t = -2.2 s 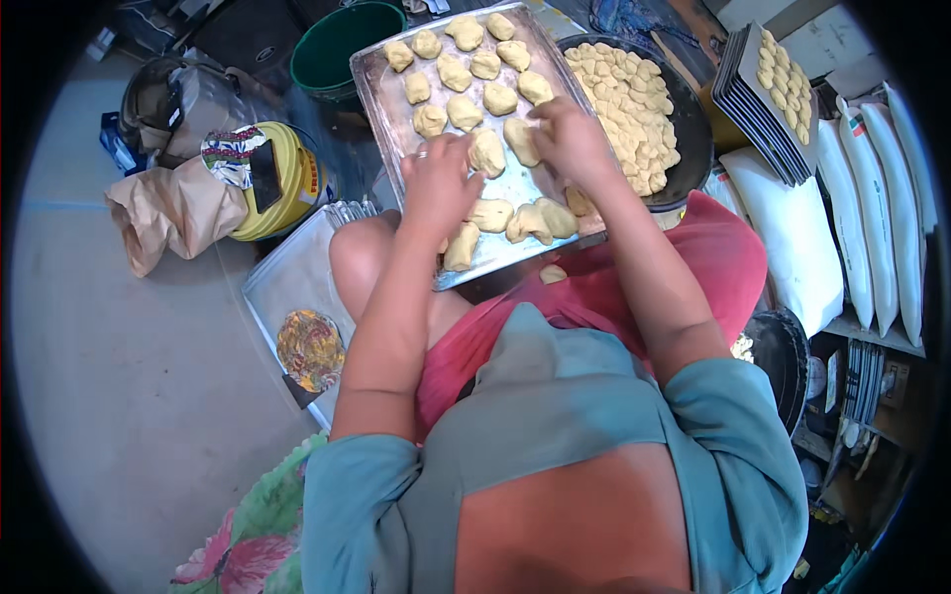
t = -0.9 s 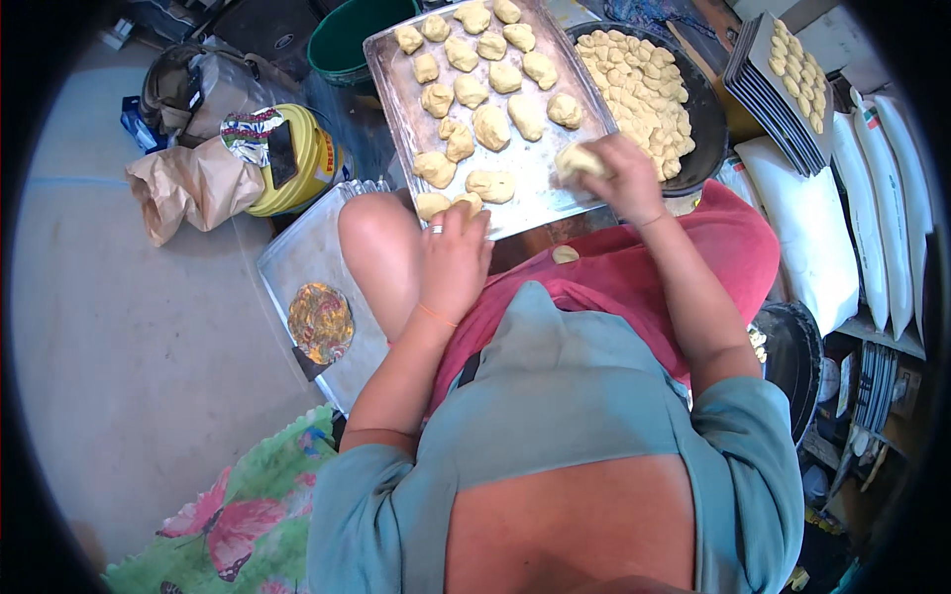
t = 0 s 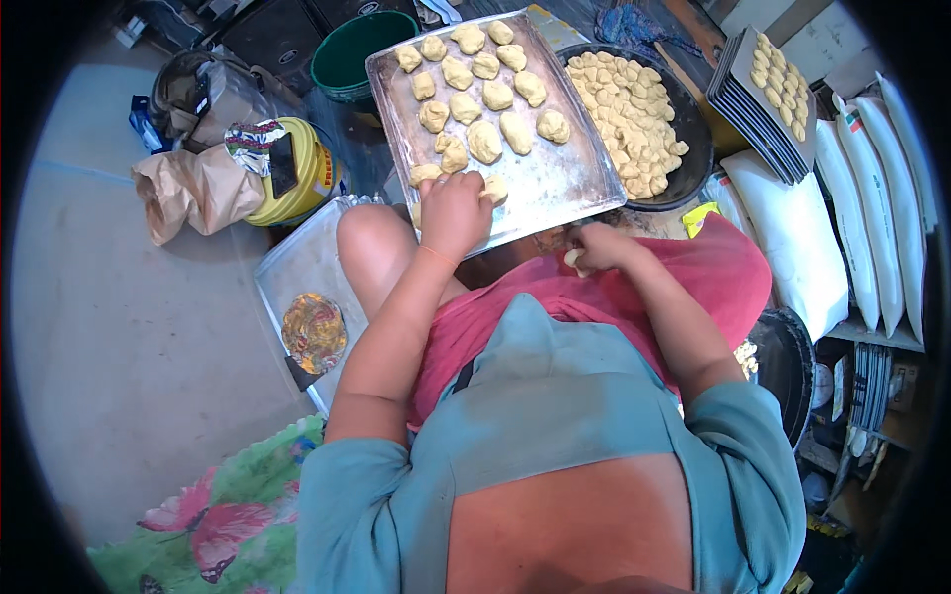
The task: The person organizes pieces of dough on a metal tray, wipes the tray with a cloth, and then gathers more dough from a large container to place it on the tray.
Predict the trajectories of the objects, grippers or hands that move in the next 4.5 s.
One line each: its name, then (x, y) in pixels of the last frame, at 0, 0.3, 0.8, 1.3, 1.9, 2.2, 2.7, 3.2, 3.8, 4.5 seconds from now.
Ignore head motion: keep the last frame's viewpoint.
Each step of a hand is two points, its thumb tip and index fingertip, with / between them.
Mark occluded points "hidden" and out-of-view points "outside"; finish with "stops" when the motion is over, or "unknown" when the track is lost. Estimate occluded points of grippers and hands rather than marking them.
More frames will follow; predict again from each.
dough piece: (492, 190) (535, 173) (539, 181) stops
dough piece: (575, 260) (577, 179) (572, 175) (572, 175) (572, 175) (572, 175) (572, 169) (573, 164) (569, 172) (569, 172)
dough piece: (423, 175) (423, 175) (436, 178) (461, 187) (462, 187) (463, 189) (466, 196) stops
dough piece: (431, 214) (431, 214) (431, 214) (496, 187) (500, 186) stops
dough piece: (459, 224) (458, 227) (457, 237) (460, 241) (497, 241) (627, 125) hidden hidden hidden hidden
left hand: (485, 199)/(478, 192) (538, 178)/(525, 175) (431, 181)/(422, 169) (471, 197)/(450, 195) (502, 243)/(476, 193) (468, 196)/(460, 170) (504, 209)/(491, 182) (471, 162)/(461, 141) (462, 153)/(450, 133) (470, 126)/(468, 106)
right hand: (580, 264)/(573, 253) (578, 183)/(577, 169) (477, 240)/(463, 215) (497, 210)/(508, 186) (505, 259)/(482, 219) (603, 149)/(612, 105) (548, 208)/(532, 175) (566, 166)/(564, 136) (552, 128)/(560, 99) (505, 110)/(498, 80)

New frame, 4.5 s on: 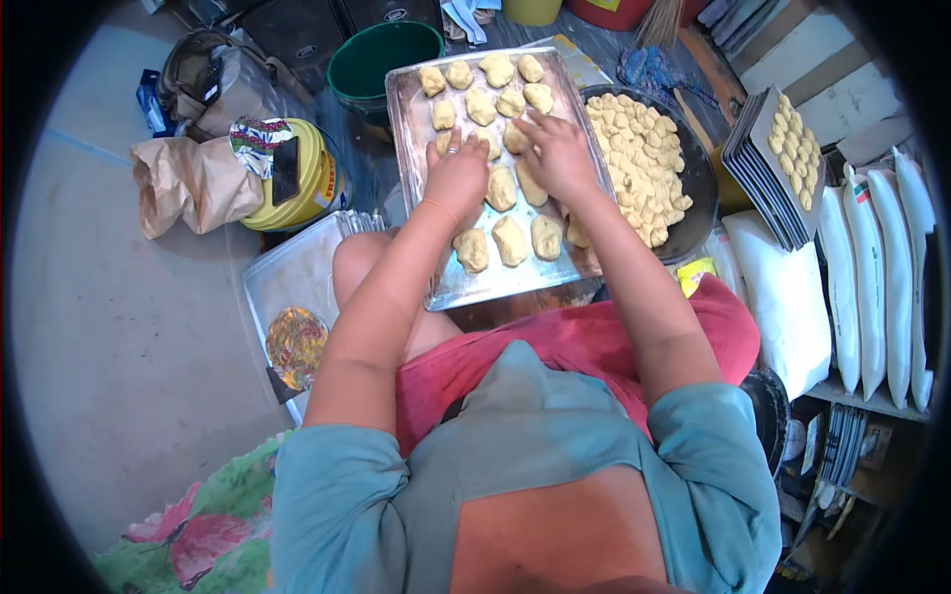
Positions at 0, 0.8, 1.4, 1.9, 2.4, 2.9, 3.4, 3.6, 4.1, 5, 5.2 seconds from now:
metal baking tray: (297, 309) (297, 309) (297, 309) (297, 309) (297, 309) (311, 344) (304, 327) (297, 331) (280, 331) (269, 360) (256, 380)
round multicolored cloth: (297, 347) (297, 347) (297, 347) (297, 347) (297, 347) (281, 349) (276, 339) (286, 337) (264, 344) (234, 276) (267, 303)
left hand: (485, 165)/(485, 144) (531, 236)/(523, 187) (327, 256)/(314, 245) (410, 350)/(404, 337) (409, 339)/(400, 327) (378, 357)/(368, 345) (309, 372)/(296, 360) (301, 359)/(287, 349) (231, 363)/(230, 348) (234, 448)/(230, 433) (240, 469)/(228, 438)
right hand: (522, 155)/(519, 122) (539, 218)/(542, 170) (441, 226)/(426, 209) (339, 366)/(318, 361) (337, 369)/(322, 362) (337, 354)/(313, 330) (315, 330)/(318, 319) (285, 337)/(296, 333) (267, 365)/(278, 290) (236, 283)/(217, 276) (263, 315)/(242, 286)

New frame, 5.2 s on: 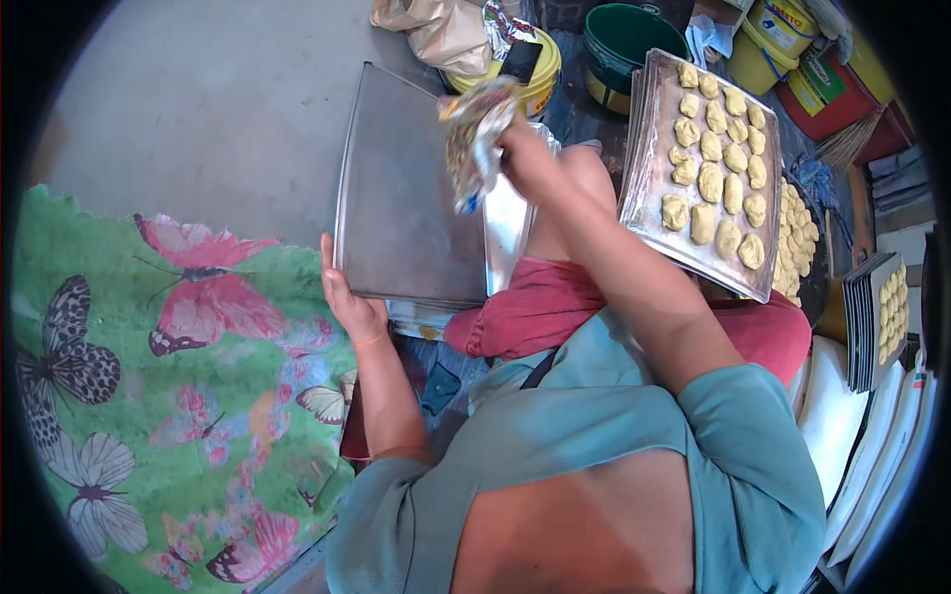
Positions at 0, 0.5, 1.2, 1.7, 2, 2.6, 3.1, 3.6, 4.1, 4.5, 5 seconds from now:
metal baking tray: (412, 193) (386, 183) (373, 172) (662, 116) (751, 178) (735, 175) (740, 176) (760, 180) (760, 180) (732, 159) (713, 149)
round multicolored cloth: (475, 137) (394, 42) (453, 47) (498, 153) (526, 227) (526, 227) (526, 227) (476, 223) (712, 134) (674, 227) (708, 69)
left hand: (333, 259)/(336, 228) (257, 401)/(243, 325) (221, 380)/(214, 314) (614, 301)/(571, 187) (577, 140)/(516, 100) (631, 152)/(624, 139) (637, 144)/(613, 109) (470, 210)/(461, 204) (654, 169)/(649, 150) (629, 155)/(630, 168) (630, 183)/(625, 166)
right hand: (488, 135)/(477, 102) (348, 78)/(383, 24) (412, 85)/(430, 50) (566, 138)/(574, 87) (776, 192)/(747, 170) (769, 217)/(766, 206) (784, 219)/(786, 210) (742, 210)/(760, 180) (706, 141)/(681, 131) (647, 260)/(638, 215) (672, 89)/(675, 65)

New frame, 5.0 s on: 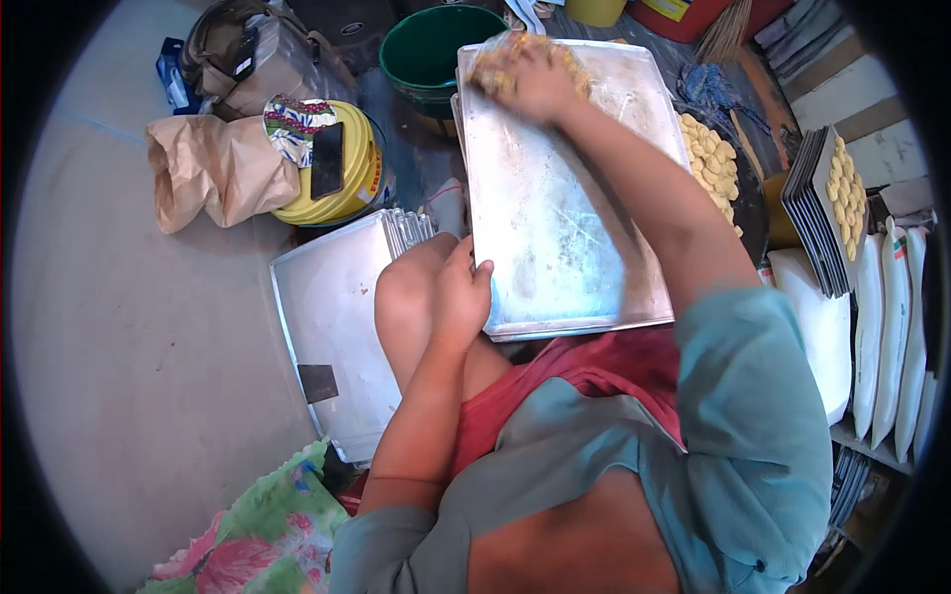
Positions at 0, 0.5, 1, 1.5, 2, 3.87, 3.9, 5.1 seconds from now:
metal baking tray: (572, 186) (578, 190) (595, 188) (571, 193) (575, 190) (599, 175) (585, 177) (536, 126)
round multicolored cloth: (528, 71) (568, 48) (495, 140) (672, 228) (651, 109) (466, 91) (423, 112) hidden
left hand: (491, 262)/(479, 239) (485, 241)/(476, 228) (469, 244)/(458, 231) (470, 238)/(461, 220) (487, 234)/(472, 212) (494, 239)/(483, 219) (486, 241)/(476, 222) (591, 191)/(585, 144)
right hand: (499, 102)/(492, 68) (532, 58)/(546, 29) (446, 165)/(450, 120) (657, 256)/(667, 203) (588, 96)/(610, 64) (393, 82)/(416, 88) (370, 90)/(391, 99) (728, 202)/(732, 174)

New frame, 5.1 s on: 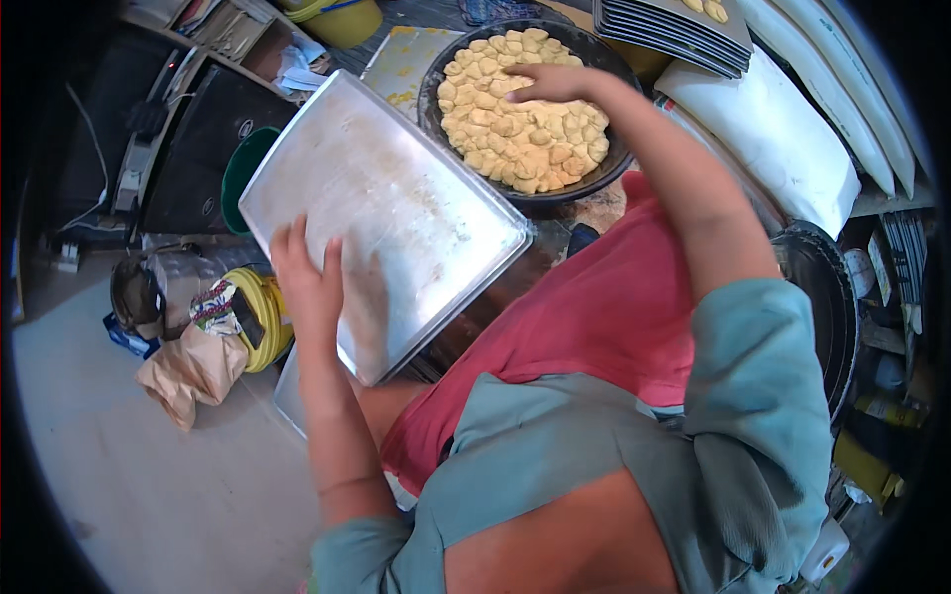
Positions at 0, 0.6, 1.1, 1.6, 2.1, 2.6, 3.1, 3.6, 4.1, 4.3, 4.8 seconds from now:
left hand: (343, 235)/(311, 211) (485, 92)/(471, 85) (495, 109)/(466, 100) (505, 111)/(478, 106) (502, 120)/(473, 112) (489, 110)/(469, 120) (509, 120)/(481, 130) (538, 131)/(513, 116) (534, 125)/(517, 113) (565, 137)/(556, 146) (555, 150)/(548, 156)
right hand: (511, 99)/(510, 66) (569, 104)/(578, 82) (539, 125)/(542, 111) (546, 125)/(544, 118) (545, 130)/(542, 117) (563, 116)/(562, 107) (571, 128)/(574, 122) (557, 141)/(554, 129) (555, 149)/(552, 144) (579, 120)/(590, 109) (559, 119)/(568, 107)

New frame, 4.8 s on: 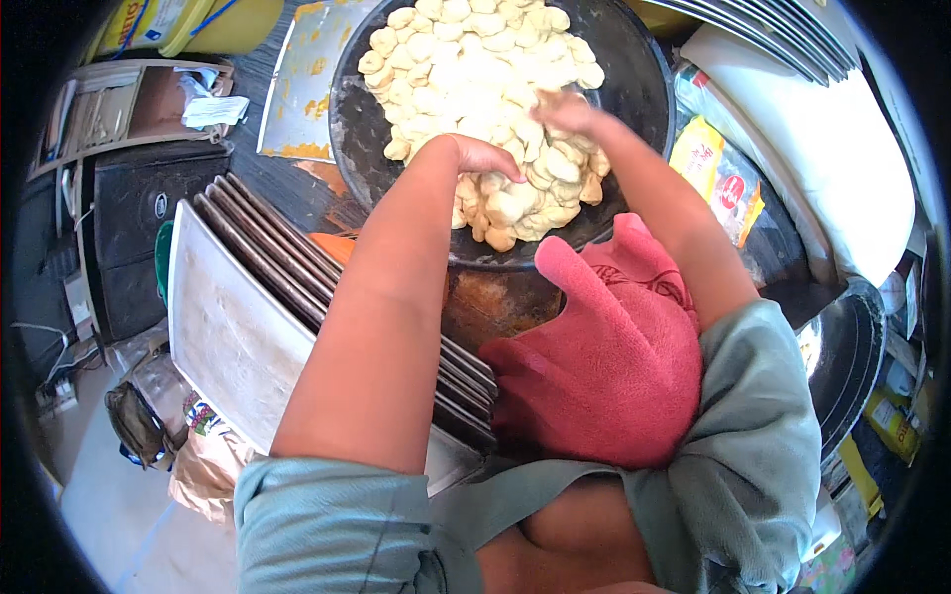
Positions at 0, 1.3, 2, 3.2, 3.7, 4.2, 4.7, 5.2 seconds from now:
large bunch of dough pieces: (520, 171) (521, 160) (148, 436) (294, 414) stops
dough piece: hidden hidden hidden (195, 312) (189, 337) (192, 331) (190, 338) (188, 345)
dough piece: hidden hidden hidden hidden (196, 271) (194, 299) (198, 291) (184, 324)
dough piece: hidden hidden hidden (250, 325) (250, 325) (247, 335) (191, 254) (182, 300)
left hand: (524, 182)/(517, 173) (513, 181)/(502, 152) (167, 455)/(127, 417) (198, 346)/(184, 339) (215, 343)/(190, 325) (215, 329)/(195, 313) (211, 299)/(199, 280) (255, 386)/(235, 360)
right hand: (524, 116)/(536, 88) (536, 176)/(526, 138) (159, 430)/(105, 363) (217, 313)/(199, 277) (188, 278)/(174, 256) (251, 325)/(239, 303) (211, 253)/(196, 228) (255, 363)/(244, 337)

